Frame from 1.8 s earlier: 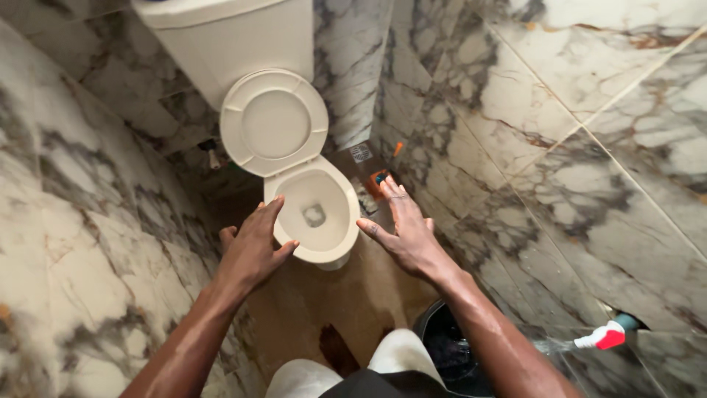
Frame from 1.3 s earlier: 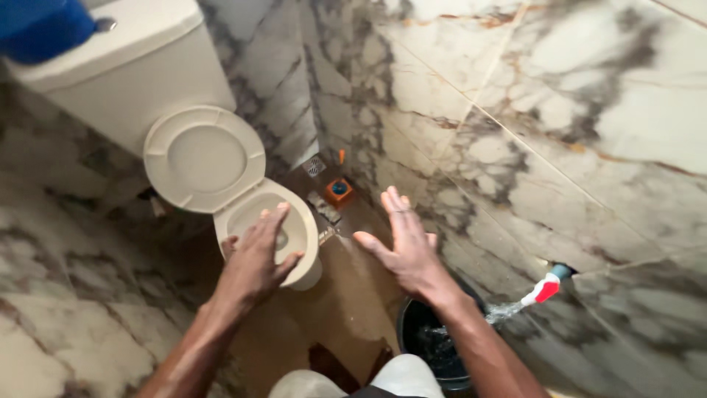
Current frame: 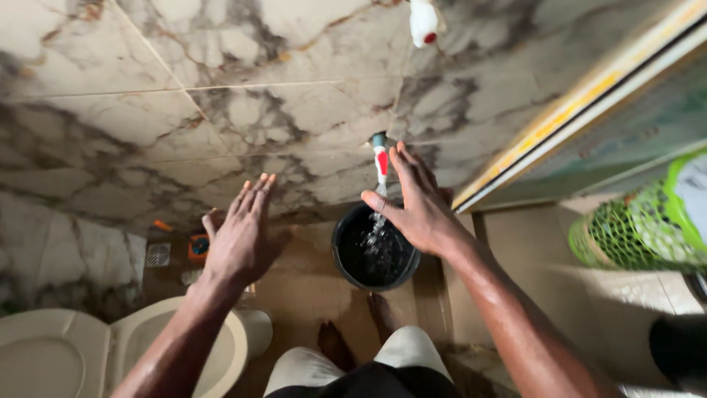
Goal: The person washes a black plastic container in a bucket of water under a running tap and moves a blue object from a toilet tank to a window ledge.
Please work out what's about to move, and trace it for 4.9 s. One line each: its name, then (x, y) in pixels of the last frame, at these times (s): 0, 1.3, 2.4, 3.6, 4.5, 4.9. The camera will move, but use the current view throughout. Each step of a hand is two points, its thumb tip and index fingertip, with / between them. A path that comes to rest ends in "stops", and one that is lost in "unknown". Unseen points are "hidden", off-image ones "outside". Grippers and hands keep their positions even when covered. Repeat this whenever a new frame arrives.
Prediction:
left hand: (292, 234)/(270, 176) (338, 235)/(315, 169) (357, 240)/(334, 174) (334, 247)/(332, 193) (346, 271)/(330, 235) (335, 276)/(319, 245)
right hand: (367, 196)/(398, 145) (418, 202)/(432, 151) (424, 212)/(440, 161) (397, 225)/(417, 188) (358, 243)/(365, 214) (369, 235)/(379, 228)

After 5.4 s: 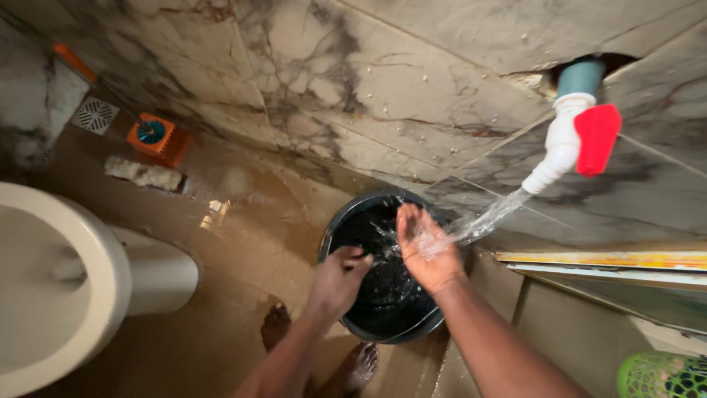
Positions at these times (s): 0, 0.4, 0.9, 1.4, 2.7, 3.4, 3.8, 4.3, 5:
left hand: (371, 256)/(359, 250) (338, 221)/(374, 225) (289, 208)/(291, 210) (277, 182)/(290, 172) (360, 229)/(363, 232) (362, 236)/(362, 248) (360, 237)/(361, 249) (370, 238)/(380, 254) (323, 270)/(323, 264)
right hand: (428, 216)/(417, 207) (385, 215)/(368, 215) (245, 253)/(262, 247) (264, 172)/(261, 176) (386, 228)/(378, 233) (382, 260)/(381, 263) (387, 267)/(387, 266) (398, 273)/(398, 264) (381, 289)/(383, 264)

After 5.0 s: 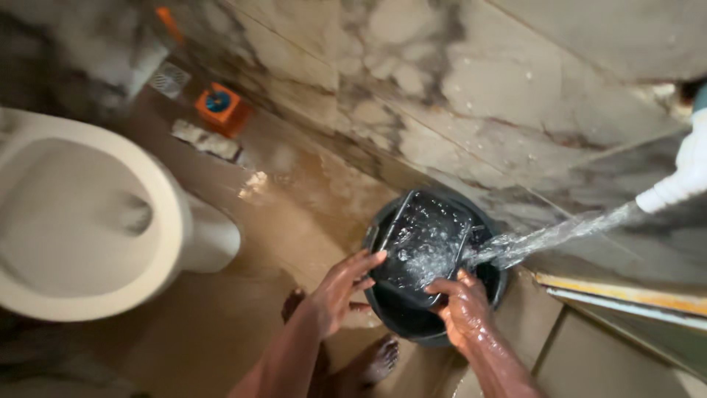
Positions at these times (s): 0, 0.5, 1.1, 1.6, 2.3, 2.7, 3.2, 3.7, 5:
black rectangular plastic container: (425, 247) (279, 238) outside outside outside outside outside outside hidden
left hand: (378, 257)/(371, 252) (267, 292)/(272, 264) outside/(9, 239) outside outside unknown
right hand: (430, 288)/(433, 263) (297, 277)/(296, 262) outside outside outside outside outside outside unknown

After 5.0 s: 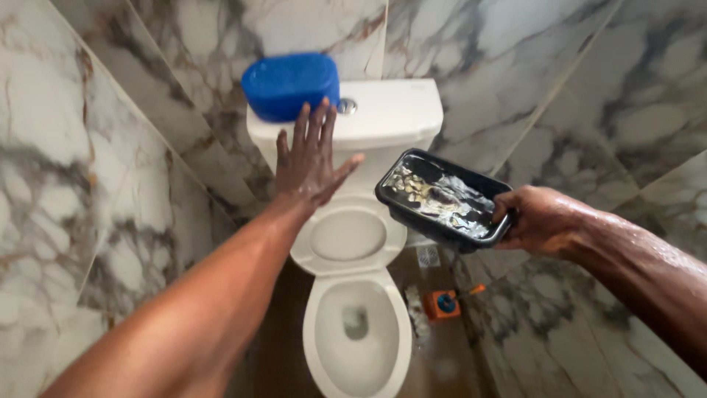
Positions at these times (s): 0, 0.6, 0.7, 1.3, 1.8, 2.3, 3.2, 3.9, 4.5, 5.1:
black rectangular plastic container: (444, 200) (458, 161) (460, 156) (436, 132) (478, 135) (564, 133) (684, 80) outside outside outside
blue oval plastic soap case: (291, 85) (291, 90) (291, 99) (285, 94) (366, 21) outside outside outside outside outside
left hand: (360, 156)/(329, 103) (297, 114)/(282, 75) (312, 134)/(289, 87) (271, 116)/(267, 71) (339, 59)/outside (495, 7)/outside outside outside outside outside
right hand: (490, 213)/(487, 213) (505, 181)/(495, 175) (507, 179)/(493, 171) (478, 154)/(470, 161) (526, 158)/(511, 164) (623, 155)/(601, 166) outside outside outside outside

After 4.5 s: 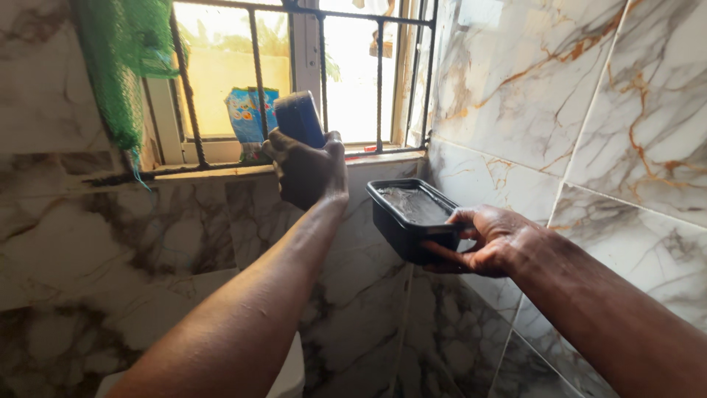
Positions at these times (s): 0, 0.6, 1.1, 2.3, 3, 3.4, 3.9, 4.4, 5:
black rectangular plastic container: (416, 219) (415, 242) (402, 247) (393, 264) (378, 280) (348, 300) (294, 345) (262, 372) (250, 393)
blue oval plastic soap case: (299, 125) (305, 115) (309, 114) (297, 117) (299, 125) (299, 125) (299, 125) (299, 125) hidden
left hand: (330, 138)/(279, 130) (317, 92)/(286, 72) (332, 123)/(290, 78) (311, 127)/(244, 115) (300, 190)/(240, 156) (214, 288)/(189, 271) outside/(196, 387) outside/(213, 381) outside/(207, 373)
right hand: (445, 223)/(436, 235) (452, 247)/(448, 262) (440, 251)/(437, 262) (434, 271)/(427, 276) (418, 283)/(414, 289) (383, 303)/(380, 313) (324, 344)/(330, 362) (295, 383)/(296, 392) outside

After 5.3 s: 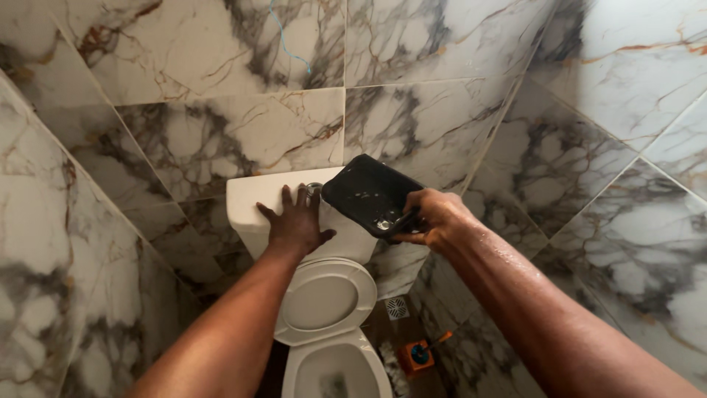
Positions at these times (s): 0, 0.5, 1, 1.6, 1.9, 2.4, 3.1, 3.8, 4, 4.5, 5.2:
black rectangular plastic container: (373, 197) (408, 178) (387, 166) (367, 167) (360, 162) (390, 158) (440, 153) (345, 146) (343, 150) (385, 148) (365, 151)
left hand: (334, 234)/(314, 187) (327, 205)/(312, 175) (295, 187)/(263, 173) (259, 194)/(229, 190) (297, 193)/(290, 172) (361, 208)/(362, 201) (387, 187)/(379, 166) (254, 204)/(244, 205) (250, 202)/(256, 214) (315, 186)/(341, 197) (324, 191)/(258, 237)
right hand: (406, 203)/(408, 204) (439, 179)/(442, 180) (416, 162)/(416, 167) (395, 163)/(398, 168) (388, 158)/(391, 163) (420, 156)/(422, 161) (459, 142)/(479, 146) (358, 134)/(379, 136) (355, 141)/(389, 131) (393, 147)/(421, 111) (382, 172)/(395, 130)

